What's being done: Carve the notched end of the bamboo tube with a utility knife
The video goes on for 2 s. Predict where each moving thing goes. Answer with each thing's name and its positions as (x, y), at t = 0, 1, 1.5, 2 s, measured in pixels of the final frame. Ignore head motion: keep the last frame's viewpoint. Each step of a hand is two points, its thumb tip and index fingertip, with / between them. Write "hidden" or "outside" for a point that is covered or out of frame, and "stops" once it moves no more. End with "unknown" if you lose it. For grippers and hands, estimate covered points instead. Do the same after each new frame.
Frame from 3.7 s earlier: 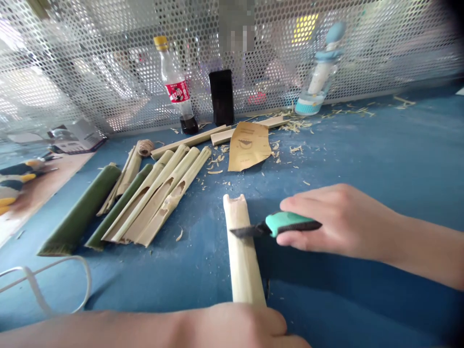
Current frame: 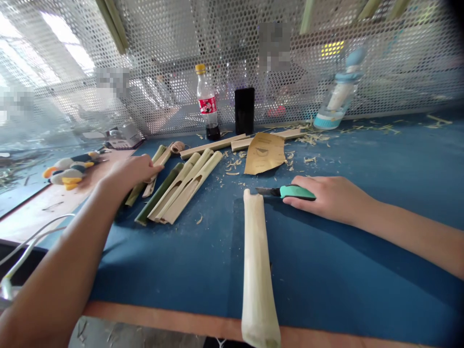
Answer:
short pale bamboo strip: (161, 162) (182, 155) (174, 157) hidden
left hand: (162, 166)/(148, 171) (167, 159)/(161, 160) (162, 172)/(151, 174) unknown

